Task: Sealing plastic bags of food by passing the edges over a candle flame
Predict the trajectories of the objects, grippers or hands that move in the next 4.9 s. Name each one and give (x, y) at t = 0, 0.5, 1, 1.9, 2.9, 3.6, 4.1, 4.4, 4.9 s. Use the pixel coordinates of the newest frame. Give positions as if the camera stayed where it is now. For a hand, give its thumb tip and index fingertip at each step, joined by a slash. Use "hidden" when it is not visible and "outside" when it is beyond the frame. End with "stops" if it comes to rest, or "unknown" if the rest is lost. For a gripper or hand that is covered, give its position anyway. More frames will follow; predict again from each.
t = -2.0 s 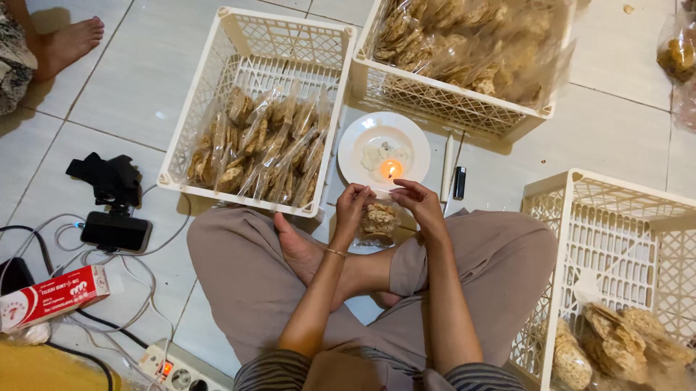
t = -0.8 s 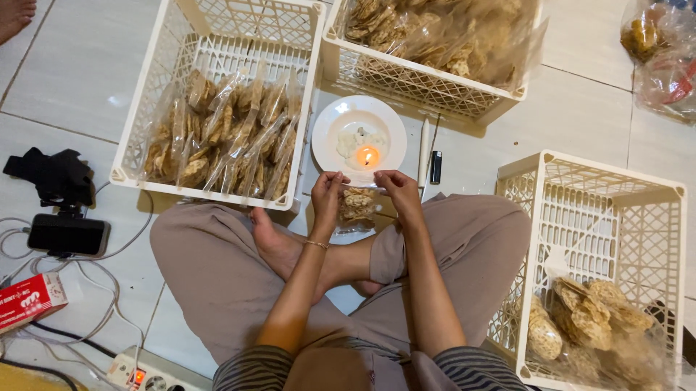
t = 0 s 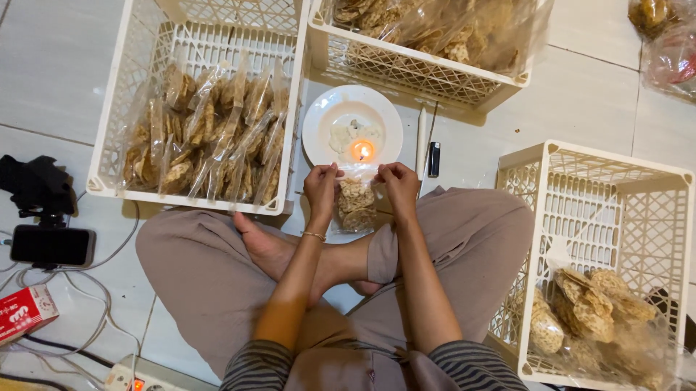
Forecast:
left hand: (334, 163)/(336, 168) (339, 155)/(340, 159) (334, 154)/(336, 159) (332, 155)/(335, 161) (342, 155)/(344, 161) (340, 157)/(343, 163) (348, 170)/(349, 176) (350, 175)/(351, 178) (353, 176)/(353, 181)
right hand: (380, 167)/(377, 169) (381, 160)/(384, 162) (377, 158)/(379, 162) (376, 161)/(378, 164) (386, 166)/(389, 171) (371, 164)/(375, 151) (375, 179)/(372, 168) (367, 185)/(365, 173) (362, 185)/(366, 177)

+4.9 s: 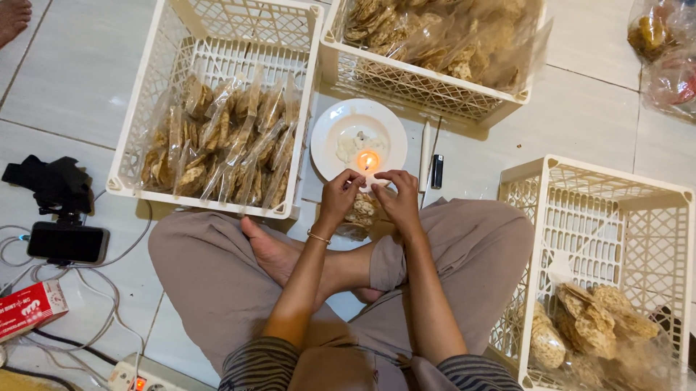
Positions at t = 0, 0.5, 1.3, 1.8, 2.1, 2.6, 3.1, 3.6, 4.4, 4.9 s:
left hand: (364, 177)/(364, 182) (367, 176)/(367, 180) (371, 175)/(373, 176) (356, 169)/(357, 172) (356, 169)/(356, 172) (354, 162)/(354, 166) (356, 161)/(355, 166) (358, 163)/(357, 166) (363, 162)/(362, 166) (366, 163)/(365, 167)
right hand: (372, 186)/(376, 178) (374, 183)/(376, 183) (377, 178)/(376, 178) (390, 180)/(388, 174) (390, 179)/(387, 173) (384, 177)/(383, 170) (384, 178)/(384, 172) (386, 179)/(385, 173) stops

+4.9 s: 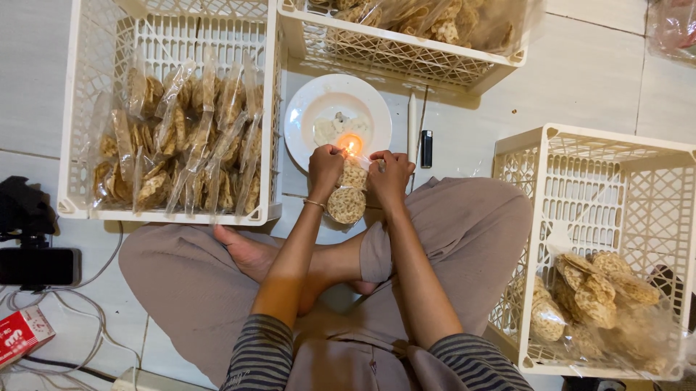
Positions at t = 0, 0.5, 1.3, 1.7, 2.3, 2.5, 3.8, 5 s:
clear plastic bag of round chips: (348, 192) (348, 193) (348, 194) (348, 195) (350, 190) (350, 190) (350, 199) (351, 209)
left hand: (345, 151)/(345, 154) (350, 153)/(349, 157) (353, 156)/(349, 161) (350, 156)/(347, 160) (343, 149)/(343, 153) (343, 149)/(342, 153) (342, 164)/(342, 166) (353, 177)/(352, 178)
right hand: (375, 166)/(373, 161) (377, 165)/(374, 161) (376, 165)/(374, 162) (375, 164)/(373, 161) (375, 165)/(372, 159) (374, 164)/(372, 158) (360, 169)/(364, 160) (359, 180)/(359, 169)

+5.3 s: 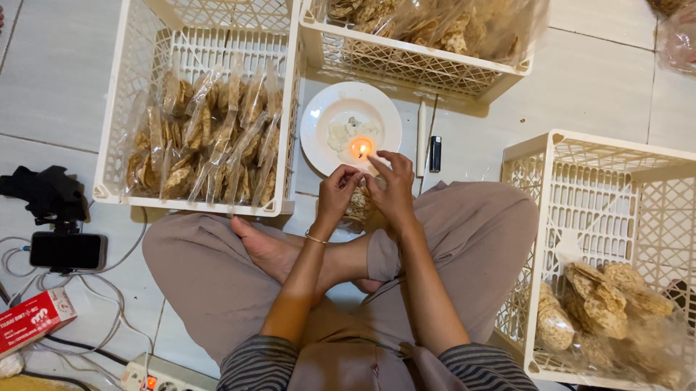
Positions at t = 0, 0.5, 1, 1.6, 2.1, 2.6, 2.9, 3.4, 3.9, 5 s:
clear plastic bag of round chips: (358, 205) (357, 205) (356, 205) (361, 211) (353, 202) (341, 190) (335, 181) (340, 179) (335, 213) (142, 60)
left hand: (361, 172)/(361, 174) (359, 170)/(359, 173) (359, 171)/(359, 173) (365, 183)/(368, 181) (356, 170)/(355, 172) (317, 158)/(321, 159) (305, 152)/(309, 154) (350, 167)/(323, 148) (344, 219)/(333, 172) (149, 52)/(115, 28)
right hand: (366, 175)/(367, 159) (366, 177)/(362, 154) (364, 180)/(356, 160) (364, 176)/(359, 159) (359, 178)/(362, 152) (354, 179)/(370, 146) (335, 199)/(334, 181) (339, 193)/(338, 180) (350, 212)/(351, 205) (326, 210)/(316, 192)

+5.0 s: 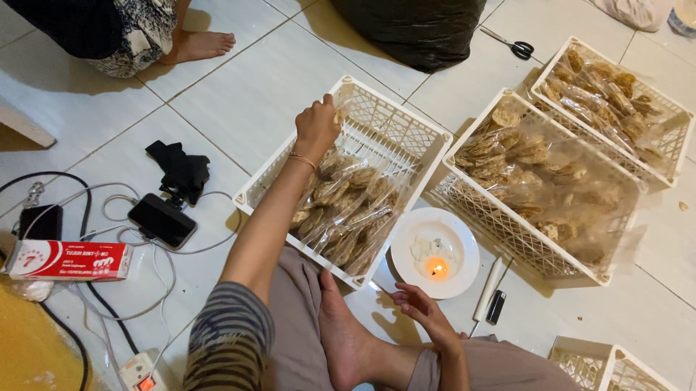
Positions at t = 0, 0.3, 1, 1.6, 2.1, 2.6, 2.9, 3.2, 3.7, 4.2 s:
clear plastic bag of round chips: (331, 128) (324, 143) (319, 154) (318, 159) (320, 159) (322, 156) (326, 157) (327, 154) stops
left hand: (335, 124)/(327, 102) (329, 140)/(320, 121) (327, 155)/(313, 140) (333, 161)/(330, 141) (338, 159)/(325, 172) (341, 167)/(327, 160) (350, 153)/(336, 146) (345, 145)/(341, 146) (336, 121)/(336, 124) (395, 179)/(390, 190)

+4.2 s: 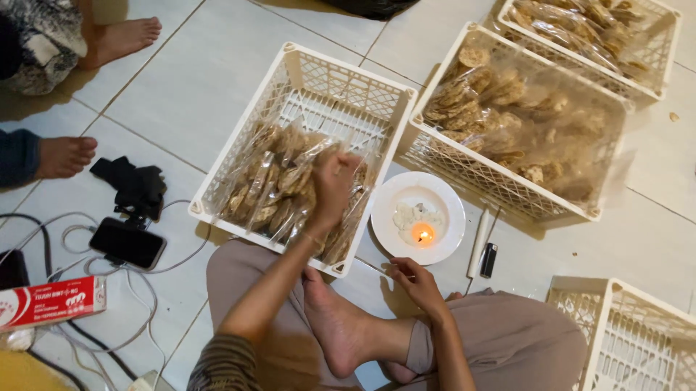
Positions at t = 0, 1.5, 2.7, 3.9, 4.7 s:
clear plastic bag of round chips: hidden outside outside (415, 264) (412, 275)
left hand: (354, 156)/(351, 170) (581, 368)/(575, 381) (505, 324)/(508, 314) (426, 292)/(408, 258) (430, 300)/(411, 261)
right hand: (393, 272)/(390, 259) outside outside (422, 278)/(434, 253) (417, 272)/(419, 262)

